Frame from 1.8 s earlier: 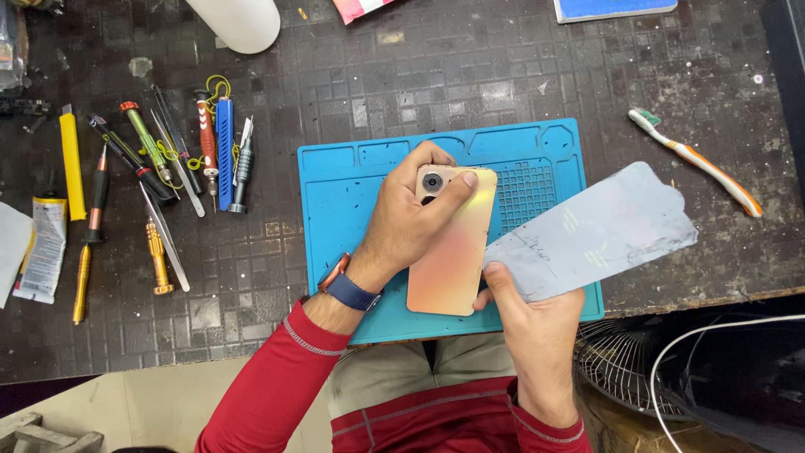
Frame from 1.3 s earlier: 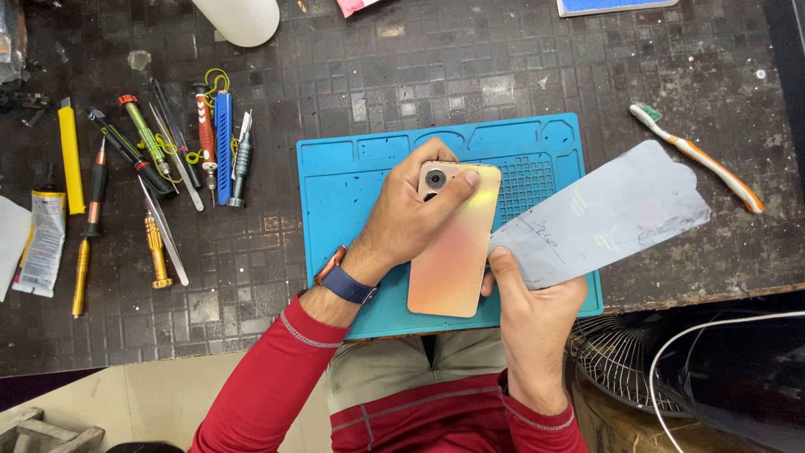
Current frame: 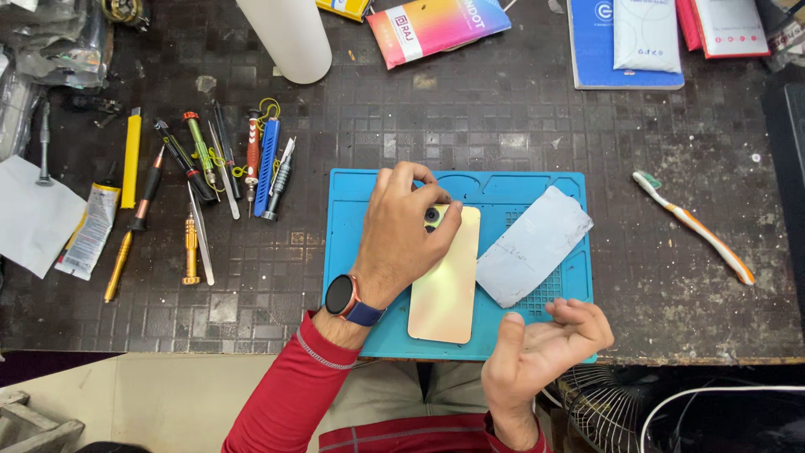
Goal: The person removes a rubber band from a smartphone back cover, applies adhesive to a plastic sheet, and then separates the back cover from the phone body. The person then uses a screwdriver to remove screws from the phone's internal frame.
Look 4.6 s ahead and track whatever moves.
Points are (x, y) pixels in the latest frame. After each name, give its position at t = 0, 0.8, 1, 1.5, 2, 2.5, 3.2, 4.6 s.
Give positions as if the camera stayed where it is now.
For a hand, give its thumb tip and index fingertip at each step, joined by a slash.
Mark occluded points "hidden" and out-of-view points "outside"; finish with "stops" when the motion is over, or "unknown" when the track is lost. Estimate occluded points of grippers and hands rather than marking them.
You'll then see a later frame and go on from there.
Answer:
white plastic bottle: (286, 31) (286, 31) outside (384, 15) (557, 203) (502, 136) (631, 252) (617, 283)
small white bottle cap: hidden outside outside outside (639, 224) (684, 262) hidden hidden
left hand: (456, 207)/(445, 202) (338, 44)/outside (338, 51)/(236, 4) (415, 77)/(349, 21) (499, 227)/(531, 140) (513, 222)/(520, 143) (554, 301)/(577, 208) (540, 235)/(545, 208)
right hand: (514, 315)/(563, 307) (531, 322)/(561, 316) (526, 323)/(556, 317) (528, 304)/(554, 289) (584, 209)/(640, 192) (656, 259)/(695, 256) (548, 278)/(679, 234) (642, 290)/(610, 259)

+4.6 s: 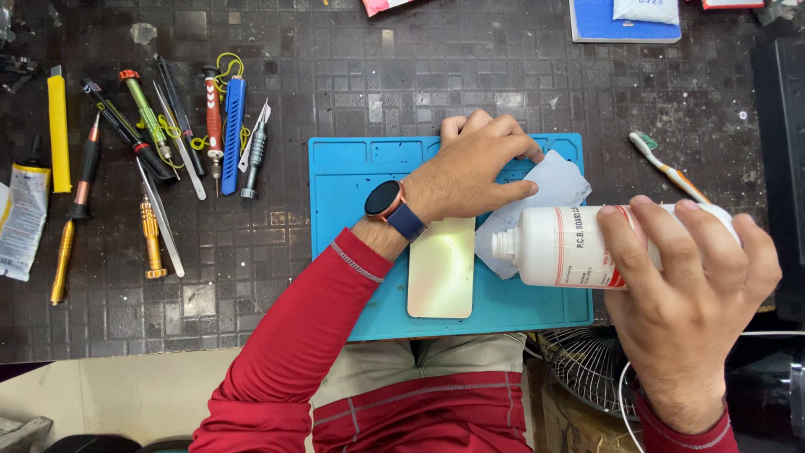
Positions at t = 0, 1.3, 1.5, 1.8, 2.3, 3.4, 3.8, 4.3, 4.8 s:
white plastic bottle: (616, 245) (609, 229) (600, 233) (705, 234) (764, 271) (753, 251) stops
left hand: (531, 194)/(535, 164) (528, 184)/(530, 162) (527, 185)/(529, 163) (528, 186)/(531, 163) (530, 184)/(534, 164) (540, 171)/(536, 159) (538, 165)/(532, 162) (540, 167)/(532, 160) (492, 183)/(534, 159)
right hand: (638, 250)/(613, 222) (638, 241)/(606, 208) (613, 245)/(631, 206) (664, 256)/(732, 210) (723, 265)/(782, 267) (747, 331)/(780, 314) (742, 340)/(778, 325) (691, 311)/(721, 291) (571, 256)/(596, 235)

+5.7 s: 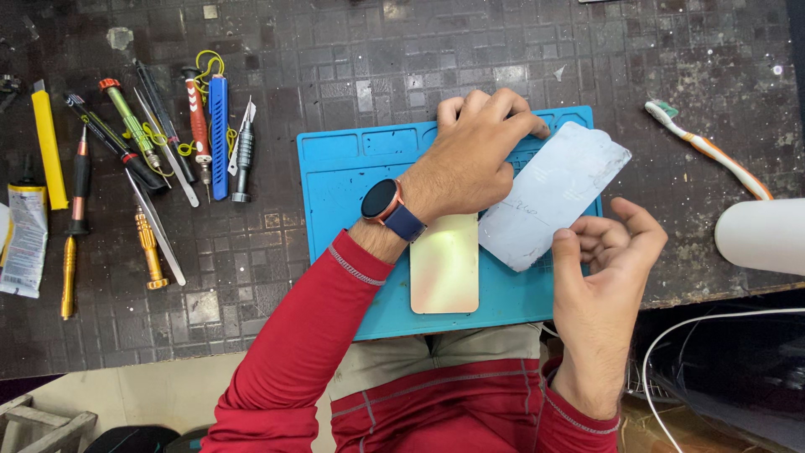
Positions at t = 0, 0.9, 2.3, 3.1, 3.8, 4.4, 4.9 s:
gold phone back cover: (444, 243) (444, 243) (442, 238) (442, 238) (445, 238) (433, 220) (435, 219)
smartphone body: (444, 243) (444, 243) (442, 238) (442, 238) (445, 238) (433, 220) (435, 219)
pale blue plastic sheet: (553, 196) (556, 195) (554, 135) (538, 115) (529, 114) stops
left hand: (488, 164)/(543, 133) (486, 153)/(484, 128) (434, 196)/(447, 161) (435, 187)/(447, 158) (480, 209)/(409, 133) (448, 264)/(395, 179) (445, 271)/(403, 178)
right hand: (559, 233)/(615, 203) (523, 237)/(552, 217) (511, 188)/(522, 186) (506, 170)/(519, 156) (493, 176)/(491, 162) (493, 175)/(489, 165) (497, 176)/(494, 169)

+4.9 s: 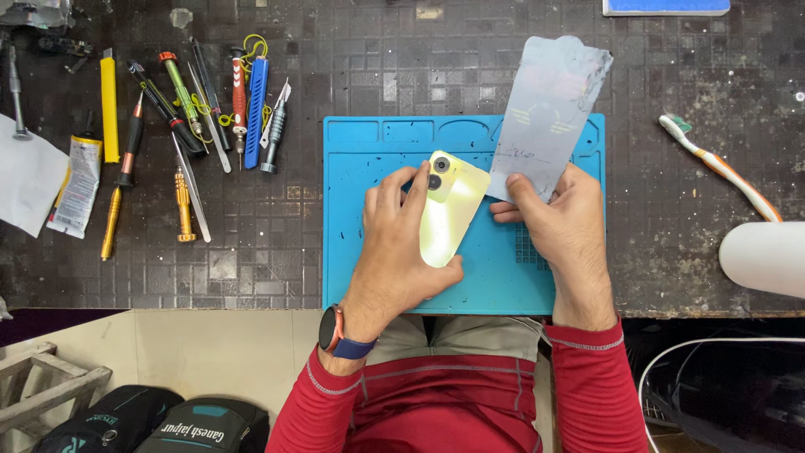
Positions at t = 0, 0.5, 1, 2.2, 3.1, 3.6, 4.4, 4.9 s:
gold phone back cover: (450, 209) (453, 211) (451, 216) (452, 213) (437, 228) (410, 211) (393, 204) (397, 204)
smartphone body: (450, 209) (453, 211) (451, 216) (452, 213) (437, 228) (410, 211) (393, 204) (397, 204)
pale blue plastic sheet: (550, 120) (547, 120) (532, 122) (534, 140) (556, 196) (514, 216) (511, 219) (483, 202)
left hand: (454, 260)/(424, 165) (451, 263)/(431, 167) (442, 271)/(435, 172) (442, 258)/(427, 158) (436, 207)/(456, 193) (372, 194)/(423, 162) (370, 196)/(399, 153) (363, 192)/(402, 152)
right hand: (515, 175)/(514, 169) (511, 175)/(509, 170) (507, 177)/(508, 171) (508, 200)/(512, 195) (500, 249)/(504, 227) (476, 273)/(471, 262) (466, 268)/(460, 264) (474, 255)/(471, 238)

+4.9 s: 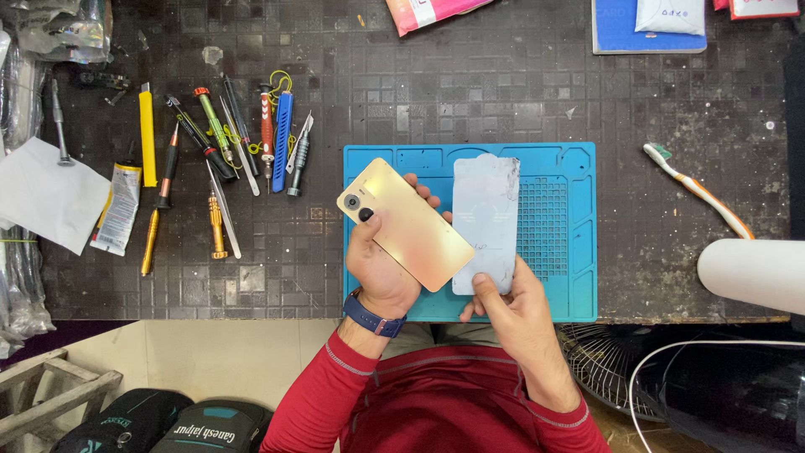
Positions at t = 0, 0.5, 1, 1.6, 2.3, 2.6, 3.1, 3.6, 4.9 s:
gold phone back cover: (406, 225) (401, 224) (404, 226) (422, 233) (445, 261) (456, 268) (452, 278) (453, 277) (394, 294)
smartphone body: (406, 225) (401, 224) (404, 226) (422, 233) (445, 257) (455, 260) (453, 260) (454, 256) (439, 252)
pale blue plastic sheet: (485, 225) (482, 245) (482, 246) (507, 240) (621, 173) stops
left hand: (376, 217)/(411, 179) (369, 219)/(402, 177) (365, 217)/(404, 181) (347, 200)/(431, 189) (388, 211)/(476, 217) (408, 222)/(486, 224) (405, 230)/(483, 226) (406, 224)/(467, 234) (386, 209)/(466, 214)
right hand: (478, 272)/(474, 256) (463, 295)/(460, 289) (463, 293)/(462, 286) (476, 282)/(479, 271) (603, 245)/(685, 214) (477, 277)/(508, 221) (459, 268)/(488, 238) (470, 266)/(484, 242) (382, 367)/(400, 322)

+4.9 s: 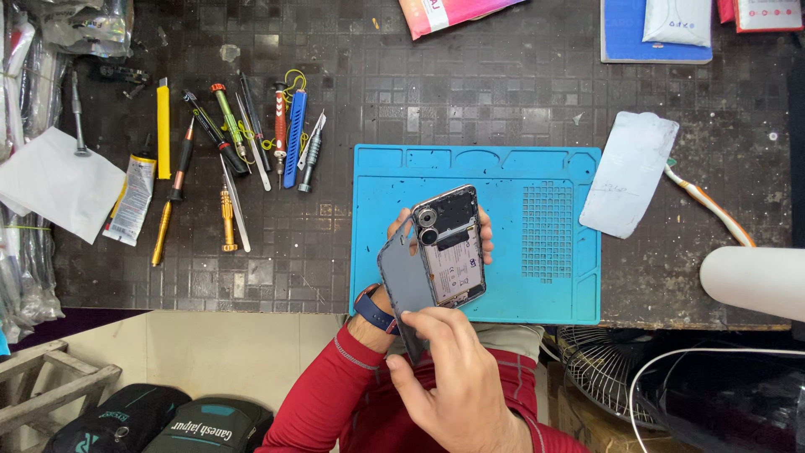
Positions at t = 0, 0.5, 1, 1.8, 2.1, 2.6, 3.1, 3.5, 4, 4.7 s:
gold phone back cover: (406, 286) (404, 280) (444, 273) (464, 274) (468, 280) (511, 299) (533, 269) (511, 252) (515, 254) (506, 250)
left hand: (399, 203)/(479, 211) (401, 206)/(479, 215) (403, 204)/(483, 215) (409, 206)/(482, 205) (410, 209)/(484, 206) (408, 206)/(469, 203) (396, 203)/(477, 203) (398, 208)/(458, 196) stops
right hand: (393, 357)/(412, 313) (387, 357)/(406, 312) (463, 328)/(471, 293) (496, 299)/(482, 292) (502, 306)/(482, 296) (543, 325)/(522, 314) (559, 300)/(544, 289) (531, 275)/(516, 271) (531, 277)/(523, 271) (531, 272)/(522, 263)

